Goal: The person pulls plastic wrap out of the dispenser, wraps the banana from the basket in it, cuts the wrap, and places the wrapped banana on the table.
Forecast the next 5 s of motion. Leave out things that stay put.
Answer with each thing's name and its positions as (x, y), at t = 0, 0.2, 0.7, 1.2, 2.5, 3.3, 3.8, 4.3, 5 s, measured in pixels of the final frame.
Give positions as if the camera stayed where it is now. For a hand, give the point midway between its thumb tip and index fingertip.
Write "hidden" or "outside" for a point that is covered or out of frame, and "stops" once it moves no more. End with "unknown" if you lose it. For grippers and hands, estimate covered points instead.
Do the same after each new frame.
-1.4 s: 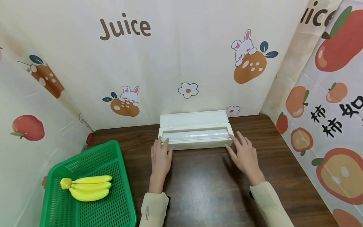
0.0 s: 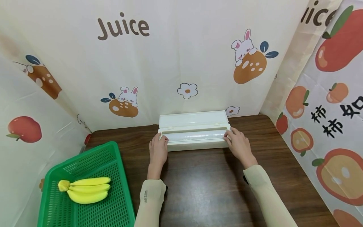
right hand: (226, 138) (225, 138) (225, 137) (225, 136) (227, 135) (227, 133) (229, 133) (229, 132) (231, 131)

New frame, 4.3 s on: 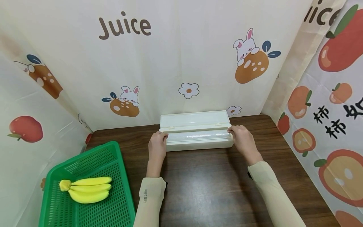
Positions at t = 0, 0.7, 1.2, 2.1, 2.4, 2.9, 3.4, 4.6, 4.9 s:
left hand: (167, 137) (166, 135) (166, 135) (164, 133) (164, 132) (164, 131) (163, 130) (161, 127) (161, 126)
right hand: (231, 132) (233, 131) (234, 130) (235, 128) (236, 127) (237, 126) (238, 125) (242, 123) (243, 122)

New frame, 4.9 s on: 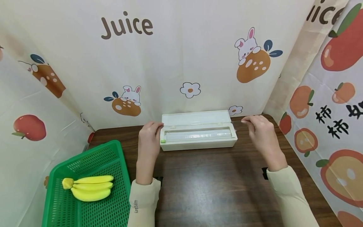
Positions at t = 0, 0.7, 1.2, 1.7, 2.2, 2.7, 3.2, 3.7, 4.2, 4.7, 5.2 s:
clear plastic wrap: (200, 130) (201, 128) (201, 127) (201, 126) (202, 125) (203, 124) (203, 123) (205, 131) (207, 156) (207, 174) (207, 185)
left hand: (162, 126) (160, 124) (159, 122) (157, 120) (154, 119) (151, 116) (147, 115) (144, 130) (150, 172) (161, 209) outside
right hand: (245, 121) (248, 118) (251, 116) (255, 112) (260, 110) (264, 105) (268, 103) (280, 114) (286, 159) (277, 198) (266, 218)

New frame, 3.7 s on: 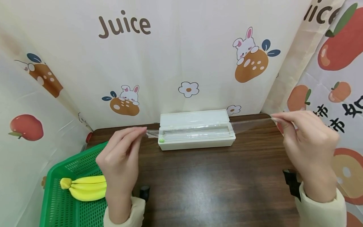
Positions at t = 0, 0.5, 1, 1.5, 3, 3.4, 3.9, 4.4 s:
clear plastic wrap: (203, 130) (206, 154) (205, 173) (206, 184) (202, 184) (202, 184) (203, 188) (204, 186)
left hand: (142, 130) (149, 172) (160, 208) outside outside outside (174, 209) (151, 180)
right hand: (278, 113) (283, 158) (274, 197) (264, 217) outside outside (242, 211) (241, 169)

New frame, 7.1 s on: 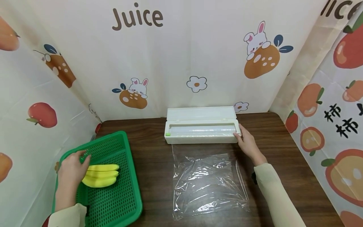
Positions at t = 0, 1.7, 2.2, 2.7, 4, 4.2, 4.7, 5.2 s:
yellow banana bunch: (99, 175) hidden hidden hidden (104, 170) (104, 169) (104, 166) (103, 166)

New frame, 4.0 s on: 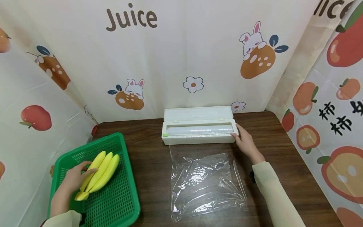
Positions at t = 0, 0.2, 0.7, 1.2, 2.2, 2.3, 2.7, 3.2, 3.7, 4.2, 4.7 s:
yellow banana bunch: (100, 173) (99, 173) (99, 169) (99, 169) (101, 166) (102, 165) (104, 163) (106, 162) (108, 160) (111, 159) (115, 158)
left hand: (91, 166) (91, 165) (90, 162) (89, 161) (92, 158) (92, 158) (95, 156) (97, 154) (100, 152) (103, 151) (107, 150)

